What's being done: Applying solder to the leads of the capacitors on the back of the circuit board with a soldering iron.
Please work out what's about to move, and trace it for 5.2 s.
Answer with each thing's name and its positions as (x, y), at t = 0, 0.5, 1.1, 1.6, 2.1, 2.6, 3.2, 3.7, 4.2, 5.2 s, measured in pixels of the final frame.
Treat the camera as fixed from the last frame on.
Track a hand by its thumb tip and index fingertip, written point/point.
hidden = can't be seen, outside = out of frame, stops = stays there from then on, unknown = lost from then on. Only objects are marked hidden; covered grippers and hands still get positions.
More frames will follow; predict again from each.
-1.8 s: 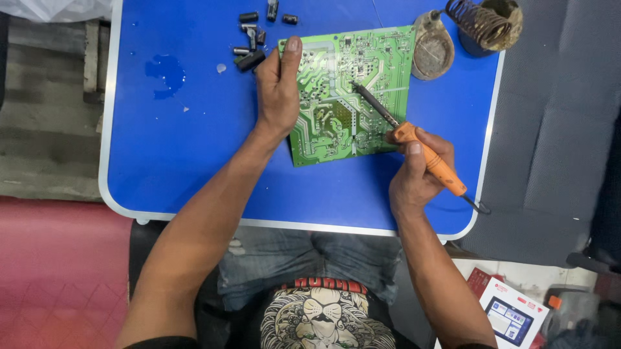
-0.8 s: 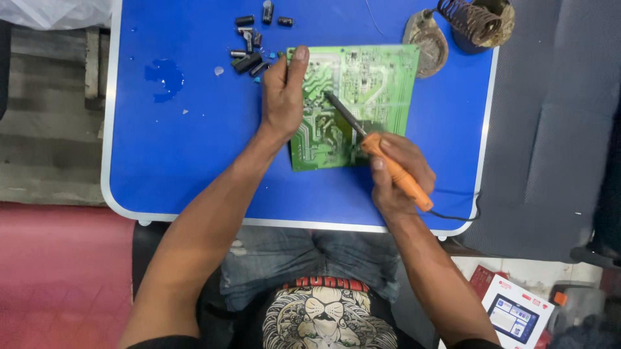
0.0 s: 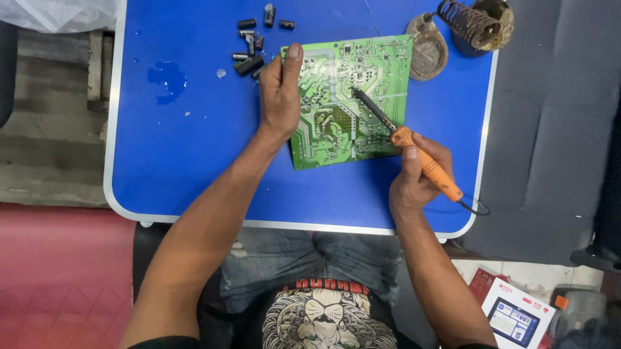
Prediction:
left hand: (297, 52)/(296, 84) (288, 50)/(294, 83) (287, 48)/(290, 82) (269, 38)/(278, 22) (265, 38)/(275, 21) (264, 40)/(275, 24) (267, 41)/(274, 24) (266, 41)/(276, 24) (265, 41)/(274, 27) (266, 43)/(273, 30)

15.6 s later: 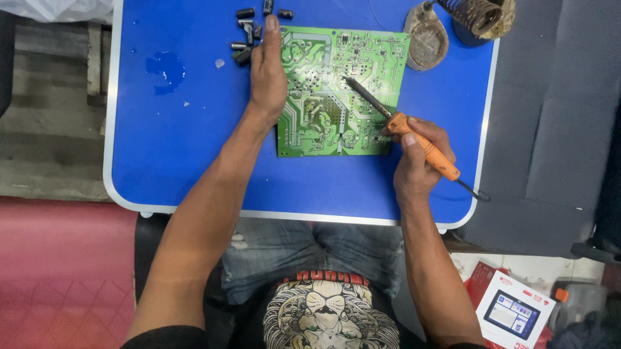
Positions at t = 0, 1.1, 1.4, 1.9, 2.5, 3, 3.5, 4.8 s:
orange-handled soldering iron: (400, 125) (400, 126) (399, 127) (400, 128) (398, 127) (398, 126) (401, 129) (381, 139)
right hand: (411, 137)/(412, 126) (410, 137)/(411, 127) (409, 138)/(411, 127) (408, 138)/(412, 127) (407, 139)/(411, 127) (408, 138)/(412, 126) (410, 139)/(412, 128) (378, 149)/(384, 142)

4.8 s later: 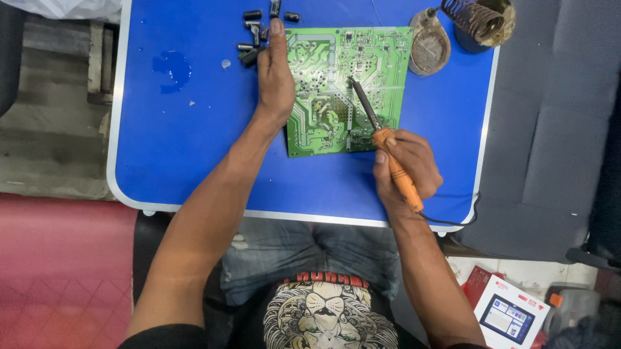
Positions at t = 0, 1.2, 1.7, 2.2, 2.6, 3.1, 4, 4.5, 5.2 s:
orange-handled soldering iron: (385, 142) (378, 145) (377, 144) (376, 147) (374, 145) stops
left hand: (274, 31)/(280, 22) (273, 32)/(273, 23) (272, 32)/(275, 23) (275, 31)/(278, 24) (273, 31)/(279, 24) (276, 34)/(277, 24) (276, 37)/(298, 61) (276, 38)/(286, 73) (274, 37)/(287, 70)
right hand: (383, 151)/(388, 145) (372, 157)/(377, 147) (371, 156)/(377, 148) (370, 157)/(374, 152) (368, 156)/(374, 151) (367, 157)/(371, 153) (367, 156)/(371, 153) stops

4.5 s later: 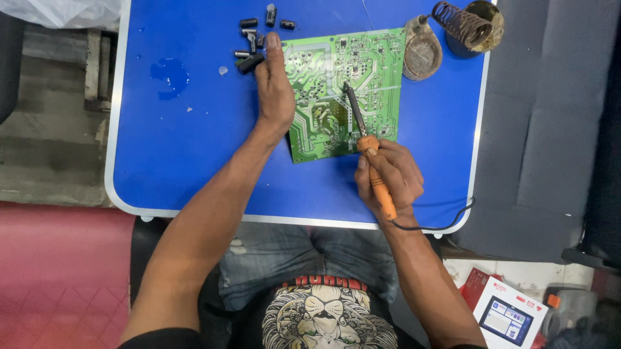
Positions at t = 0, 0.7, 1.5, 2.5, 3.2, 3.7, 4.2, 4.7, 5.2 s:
left hand: (272, 46)/(283, 80) (271, 45)/(284, 76) (271, 45)/(278, 79) (273, 48)/(280, 83) (268, 46)/(274, 36) (272, 45)/(275, 81) (270, 45)/(290, 36) (271, 44)/(278, 80) (273, 46)/(279, 83)
right hand: (364, 160)/(370, 156) (367, 157)/(371, 153) (366, 158)/(370, 153) (372, 156)/(378, 151) (379, 152)/(387, 147) (371, 155)/(376, 149) stops

